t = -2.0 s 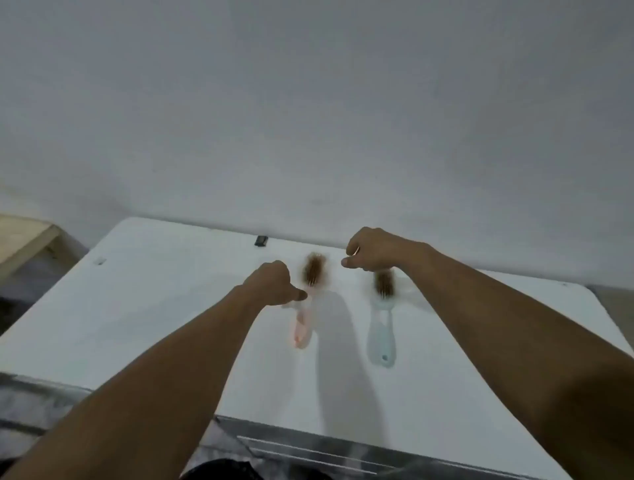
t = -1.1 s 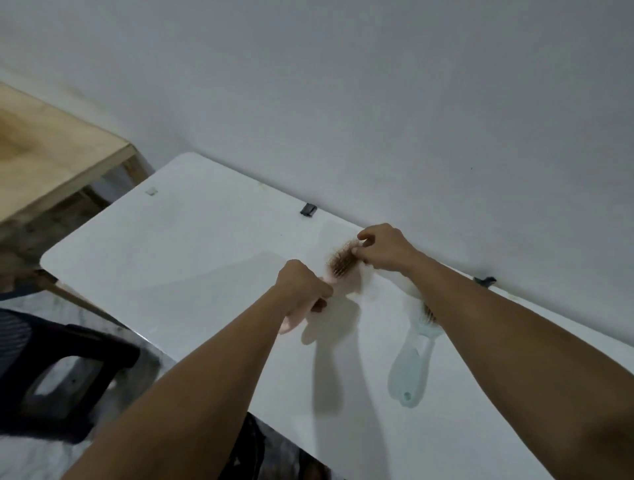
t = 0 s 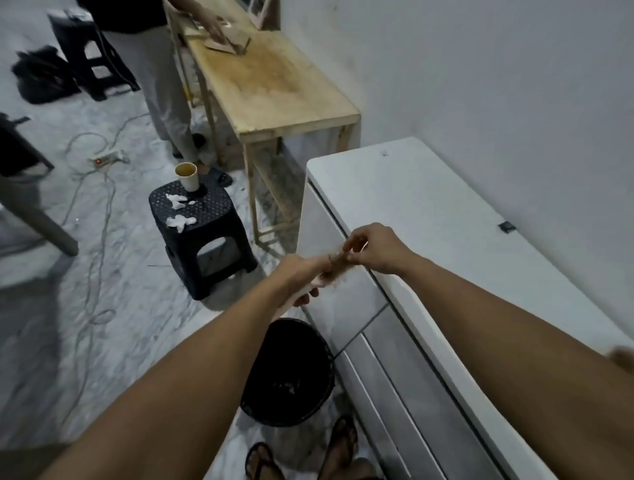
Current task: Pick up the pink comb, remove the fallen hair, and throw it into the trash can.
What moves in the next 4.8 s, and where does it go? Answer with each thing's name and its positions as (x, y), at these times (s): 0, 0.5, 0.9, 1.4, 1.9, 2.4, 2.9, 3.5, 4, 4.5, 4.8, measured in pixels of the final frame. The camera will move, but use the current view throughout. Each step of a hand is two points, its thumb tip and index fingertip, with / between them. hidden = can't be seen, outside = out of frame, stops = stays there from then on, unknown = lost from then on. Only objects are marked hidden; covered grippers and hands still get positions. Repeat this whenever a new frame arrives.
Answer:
pink hairbrush: (311, 283) (265, 316) (265, 341) (270, 379) (268, 386) (259, 382) (256, 379) (255, 376) stops
clump of brown hair: (336, 264) (281, 290) (275, 323) (278, 362) (277, 370) (278, 358) (273, 360) (271, 361) (276, 356) (271, 359) (277, 358)
left hand: (339, 265)/(327, 283) (279, 294)/(277, 311) (275, 334)/(273, 347) (280, 360)/(276, 381) (277, 370)/(274, 390) (272, 362)/(261, 384) (274, 360)/(261, 382) (271, 357)/(258, 376) (270, 358)/(255, 379) (270, 353)/(258, 372) (272, 354)/(258, 374)
right hand: (348, 258)/(344, 253) (289, 283)/(286, 279) (289, 311)/(281, 309) (283, 356)/(279, 353) (286, 364)/(277, 356) (285, 343)/(282, 345) (279, 357)/(274, 355) (279, 359)/(267, 350) (289, 348)/(285, 346) (276, 359)/(268, 344) (282, 347)/(278, 346)

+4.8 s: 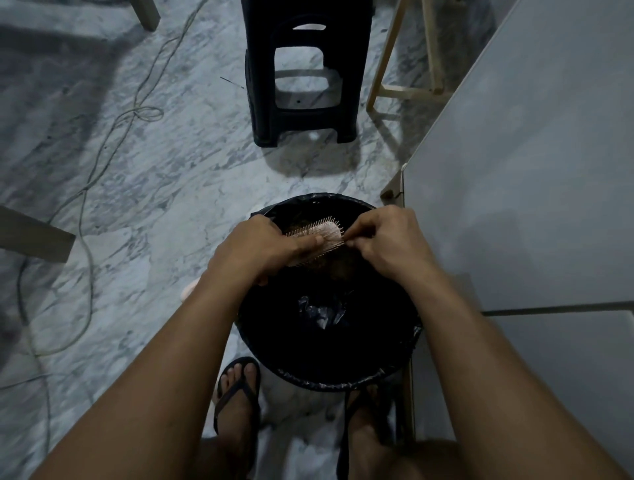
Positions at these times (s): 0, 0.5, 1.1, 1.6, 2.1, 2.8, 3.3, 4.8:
pink hairbrush: (275, 255) (271, 248) (230, 243) (275, 233) (245, 224) (269, 232) (275, 237) (285, 262)
clump of brown hair: (331, 253) (326, 250) (339, 249) (334, 238) (330, 227) (318, 246) (328, 247) (331, 295)
left hand: (326, 238)/(281, 261) (326, 231)/(282, 248) (283, 217)/(240, 242) (325, 212)/(276, 235) (295, 192)/(247, 225) (315, 206)/(271, 235) (325, 212)/(286, 240) (319, 259)/(303, 269)
right hand: (351, 239)/(344, 233) (337, 249)/(347, 225) (403, 249)/(402, 252) (313, 253)/(313, 223) (379, 249)/(386, 264) (334, 235)/(325, 245) (342, 258)/(336, 233) (321, 234)/(315, 228)

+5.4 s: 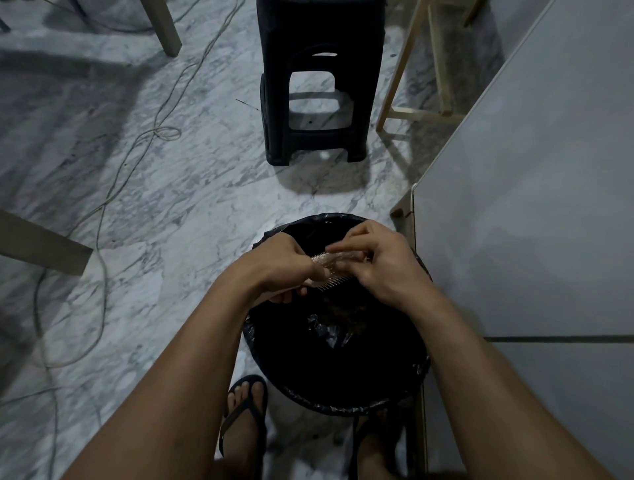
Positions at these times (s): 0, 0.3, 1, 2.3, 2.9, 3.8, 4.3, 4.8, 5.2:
pink hairbrush: (300, 279) (291, 274) (295, 273) (296, 272) (297, 262) (288, 235) (304, 243) (297, 256) (277, 260)
left hand: (328, 271)/(316, 288) (321, 269)/(306, 286) (321, 279)/(305, 287) (310, 272)/(305, 284) (317, 260)/(312, 273) (300, 235)/(302, 242) (315, 249)/(324, 246) (313, 257)/(304, 242) (303, 282)/(294, 238)
right hand: (336, 264)/(327, 246) (382, 218)/(380, 216) (355, 239)/(351, 235) (337, 263)/(335, 232) (377, 268)/(373, 255) (377, 307)/(364, 276) (338, 254)/(328, 256) (382, 245)/(383, 231) (414, 208)/(402, 175)

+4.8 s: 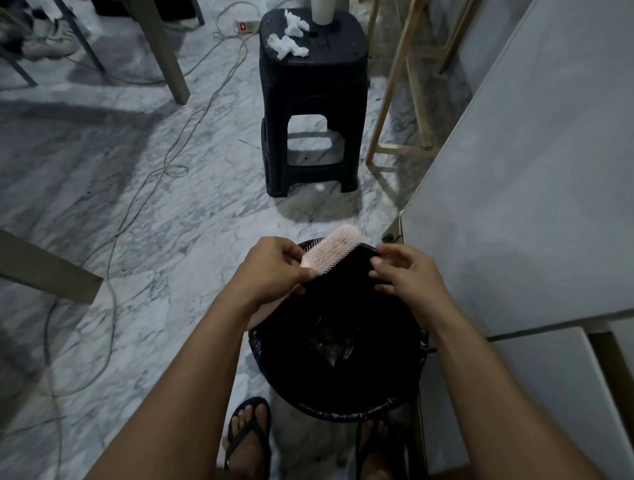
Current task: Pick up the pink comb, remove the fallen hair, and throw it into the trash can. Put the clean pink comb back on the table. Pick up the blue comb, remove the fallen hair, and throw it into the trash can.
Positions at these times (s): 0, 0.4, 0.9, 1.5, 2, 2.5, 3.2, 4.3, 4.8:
left hand: (313, 273)/(305, 261) (307, 285)/(299, 252) unknown
right hand: (372, 262)/(372, 250) (388, 227)/(380, 203) unknown

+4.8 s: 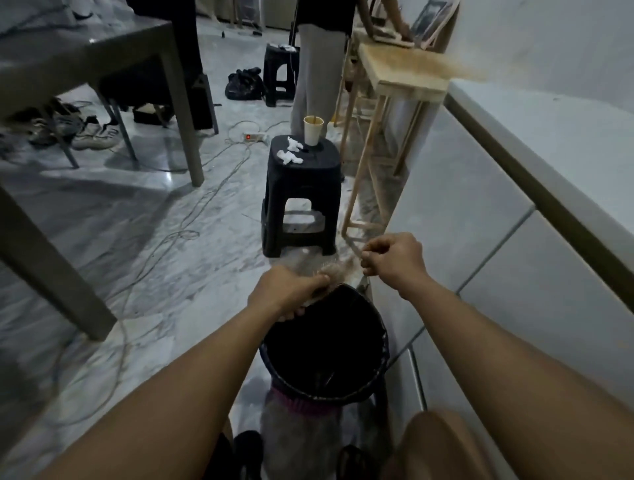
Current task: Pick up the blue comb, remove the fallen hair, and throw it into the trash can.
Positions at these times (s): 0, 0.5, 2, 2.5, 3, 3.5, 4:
light blue hairbrush: (302, 295) (295, 331) (293, 315) (295, 306) (293, 308) (290, 304) (302, 301)
clump of brown hair: (336, 271) (321, 315) (324, 316) (333, 326) (360, 320) (342, 319) (326, 298)
left hand: (331, 275)/(307, 298) (319, 313)/(304, 331) (324, 299)/(303, 312) (322, 290)/(303, 304) (320, 292)/(300, 306) (318, 289)/(298, 302) (327, 291)/(315, 297)
right hand: (365, 255)/(363, 257) (332, 309)/(328, 305) (331, 313)/(327, 283) (338, 304)/(332, 310) (374, 296)/(367, 300) (353, 313)/(347, 297) (330, 303)/(323, 305)

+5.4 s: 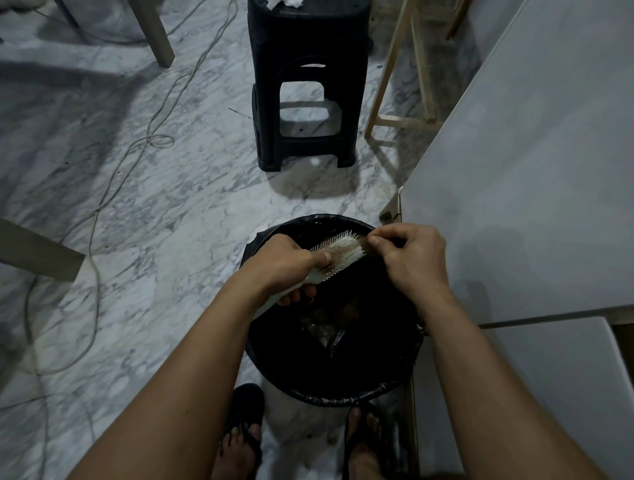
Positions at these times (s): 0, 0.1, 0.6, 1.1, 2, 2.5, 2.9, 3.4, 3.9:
light blue hairbrush: (297, 278) (297, 277) (284, 275) (274, 257) (267, 254) (286, 259) (276, 260) (292, 265) (305, 264)
clump of brown hair: (352, 249) (349, 252) (353, 248) (348, 251) (346, 238) (353, 267) (379, 258) (344, 289) (331, 320)
left hand: (330, 255)/(315, 285) (329, 257)/(315, 285) (327, 251)/(309, 277) (315, 238)/(295, 254) (307, 228)/(287, 256) (329, 240)/(313, 253) (310, 239)/(299, 260) (300, 265)/(310, 260) (319, 261)/(326, 264)
right hand: (372, 237)/(367, 233) (365, 249)/(359, 232) (369, 242)/(363, 238) (376, 265)/(370, 240) (380, 231)/(373, 249) (356, 245)/(358, 235) (387, 244)/(388, 245) (367, 283)/(362, 250) (357, 259)/(357, 210)

